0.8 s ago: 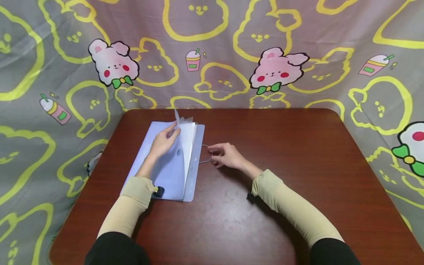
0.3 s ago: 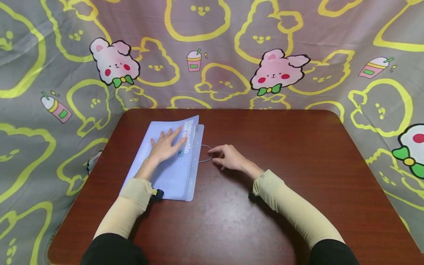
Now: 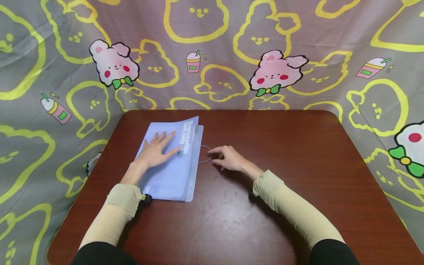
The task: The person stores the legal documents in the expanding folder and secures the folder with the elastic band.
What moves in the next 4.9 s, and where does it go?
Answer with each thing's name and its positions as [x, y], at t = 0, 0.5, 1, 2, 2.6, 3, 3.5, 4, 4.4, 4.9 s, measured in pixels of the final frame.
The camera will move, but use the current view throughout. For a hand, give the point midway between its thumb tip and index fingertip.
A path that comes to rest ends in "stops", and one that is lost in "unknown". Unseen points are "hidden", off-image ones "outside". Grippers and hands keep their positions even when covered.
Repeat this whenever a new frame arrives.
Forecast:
left hand: [176, 140] [157, 153] [153, 156] stops
right hand: [209, 158] [209, 159] [210, 158] [211, 153] [204, 149] [199, 145] [192, 148] [189, 151] [188, 153] [185, 156]

